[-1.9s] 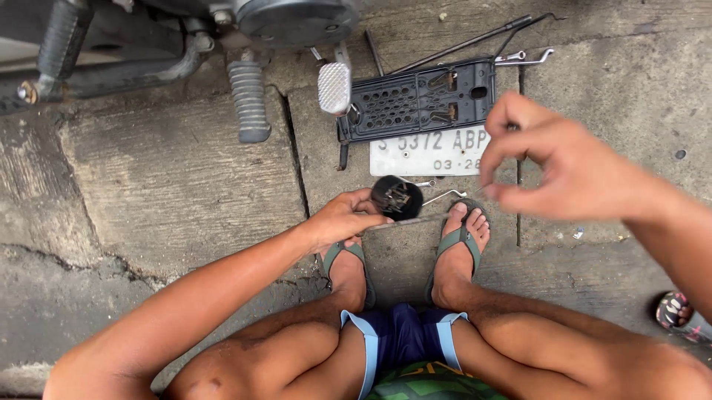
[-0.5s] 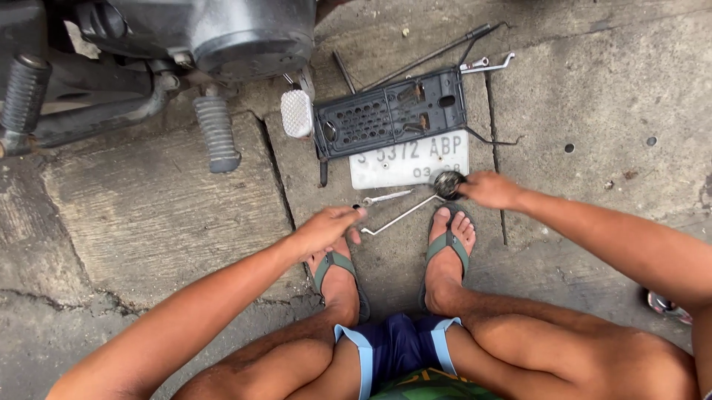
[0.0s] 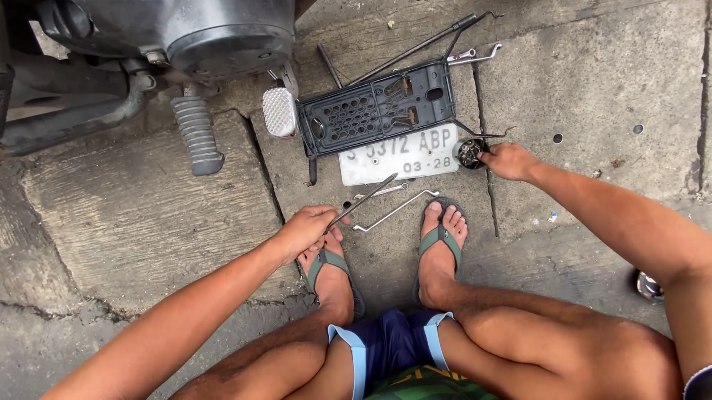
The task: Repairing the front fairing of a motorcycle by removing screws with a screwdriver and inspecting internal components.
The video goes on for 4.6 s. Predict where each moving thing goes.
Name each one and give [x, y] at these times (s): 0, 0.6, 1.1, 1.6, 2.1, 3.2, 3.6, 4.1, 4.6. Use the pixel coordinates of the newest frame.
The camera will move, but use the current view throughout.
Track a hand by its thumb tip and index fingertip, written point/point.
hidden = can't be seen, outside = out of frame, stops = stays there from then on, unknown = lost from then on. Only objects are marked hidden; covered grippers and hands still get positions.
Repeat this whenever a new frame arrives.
small metal screw: hidden hidden [489, 177] [459, 180] hidden hidden hidden hidden hidden
left hand: [334, 219]/[349, 225] [334, 209]/[349, 218] [333, 213]/[347, 222] [333, 211]/[348, 222] [347, 193]/[359, 214] outside/[482, 374] unknown
right hand: [478, 156]/[487, 166] [490, 171]/[504, 174] [471, 154]/[459, 180] [463, 177]/[427, 182] [421, 140]/[410, 152] unknown

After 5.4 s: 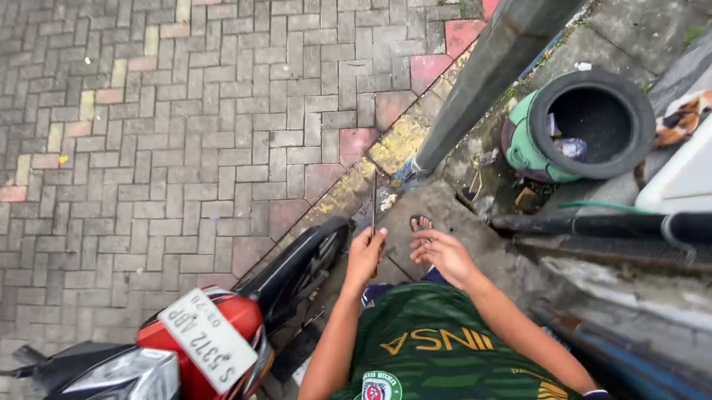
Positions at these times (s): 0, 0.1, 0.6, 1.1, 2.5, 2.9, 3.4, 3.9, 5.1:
long screwdriver with yellow handle: [374, 220] [381, 194] [280, 145] [88, 118] outside outside outside [24, 391] [128, 343]
left hand: [384, 231]/[385, 243] [391, 204]/[396, 219] [293, 147]/[304, 148] [103, 111]/[115, 111] outside outside outside outside/[12, 397] [127, 341]/[119, 351]
right hand: [426, 247]/[413, 235] [425, 213]/[413, 204] [308, 105]/[304, 113] [153, 69]/[151, 81] outside outside outside outside [102, 370]/[110, 365]

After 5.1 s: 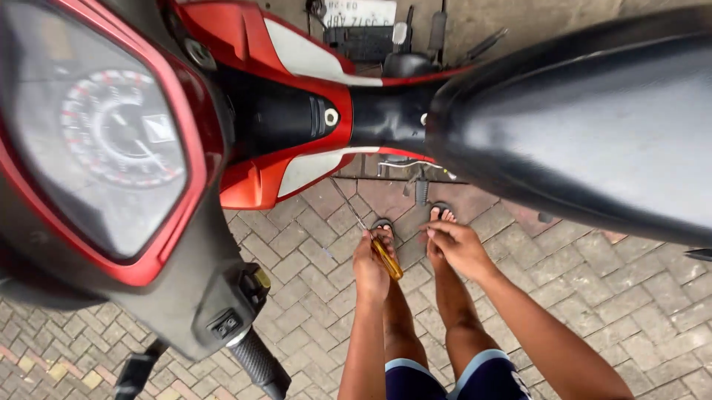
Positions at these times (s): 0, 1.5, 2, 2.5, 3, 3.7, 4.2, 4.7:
long screwdriver with yellow handle: [366, 230] [328, 233] [325, 232] [325, 231] [327, 223] stops
left hand: [365, 233]/[387, 233] [323, 233]/[340, 245] [320, 231]/[337, 244] [321, 232]/[338, 244] [324, 224]/[340, 237] stops
right hand: [430, 235]/[418, 229] [346, 153]/[349, 151] [348, 153]/[349, 151] [349, 154]/[347, 154] stops

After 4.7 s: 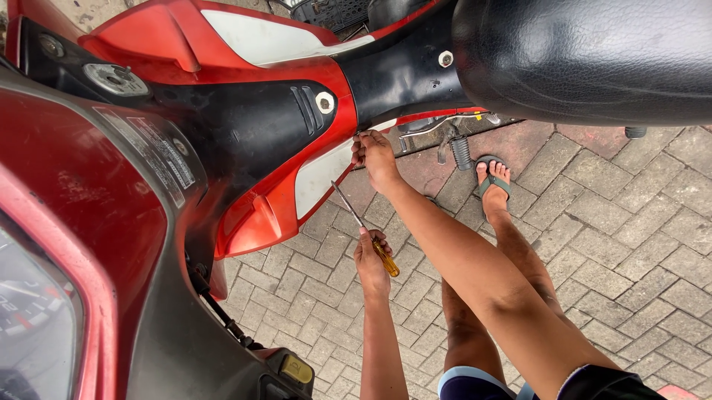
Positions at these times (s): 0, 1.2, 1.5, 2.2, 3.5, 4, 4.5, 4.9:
long screwdriver with yellow handle: [365, 228] [389, 201] [403, 199] [388, 190] [386, 186] [385, 186] [381, 189] [379, 190]
left hand: [359, 229]/[384, 238] [388, 214]/[389, 207] [361, 217]/[365, 210] [293, 163]/[291, 158] [301, 153]/[295, 151] stops
right hand: [363, 134]/[356, 138] [395, 233]/[392, 214] [405, 221]/[403, 210] [393, 217]/[389, 204] [391, 212]/[389, 201] [390, 212]/[390, 200] [387, 209]/[383, 197] [383, 206]/[384, 206]

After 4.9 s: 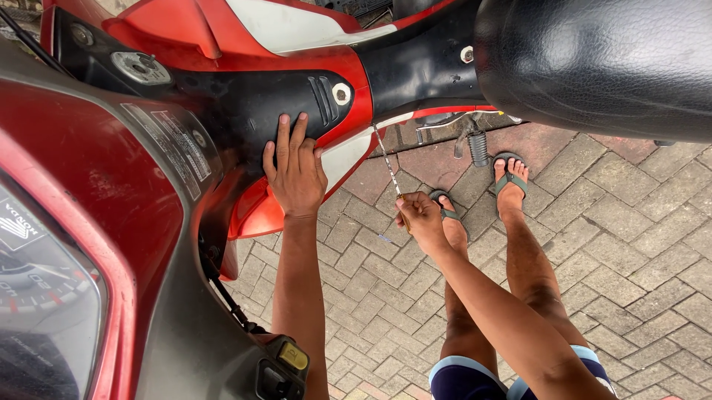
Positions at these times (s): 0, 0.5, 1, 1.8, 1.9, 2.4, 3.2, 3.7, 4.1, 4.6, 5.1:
right hand: [398, 201]/[399, 200] [400, 198]/[399, 203] [396, 199]/[401, 202] [406, 193]/[393, 205] [407, 193]/[393, 203] [410, 185]/[402, 207] [405, 194]/[394, 205] [403, 195]/[393, 203] [404, 192]/[394, 188] stops

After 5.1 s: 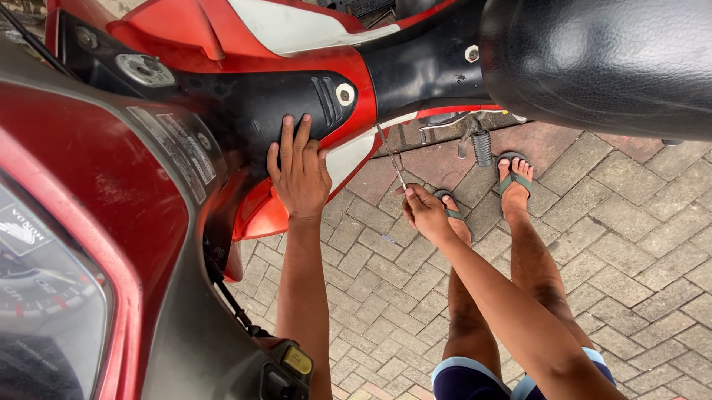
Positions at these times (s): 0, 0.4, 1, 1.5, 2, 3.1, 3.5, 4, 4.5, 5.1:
long screwdriver with yellow handle: [403, 183] [425, 197] [396, 210] [337, 245] [331, 236] [326, 231] [321, 232] [319, 231] [309, 223] [317, 210]
small metal screw: hidden hidden [289, 213] [240, 242] [235, 243] [227, 250] [223, 252] hidden hidden hidden
left hand: [325, 149]/[318, 146] [338, 184]/[336, 171] [294, 223]/[280, 218] [250, 251]/[250, 257] [247, 255]/[239, 257] [244, 259]/[236, 259] [251, 264]/[223, 265] [257, 308]/[239, 300] [243, 281]/[236, 269] [243, 275]/[226, 272]
right hand: [408, 190]/[396, 193] [434, 208]/[422, 212] [412, 223]/[395, 223] [370, 248]/[358, 245] [362, 238]/[361, 236] [358, 227]/[350, 226] [356, 223]/[339, 226] [353, 224]/[338, 224] [355, 214]/[353, 215] [342, 204]/[352, 202]

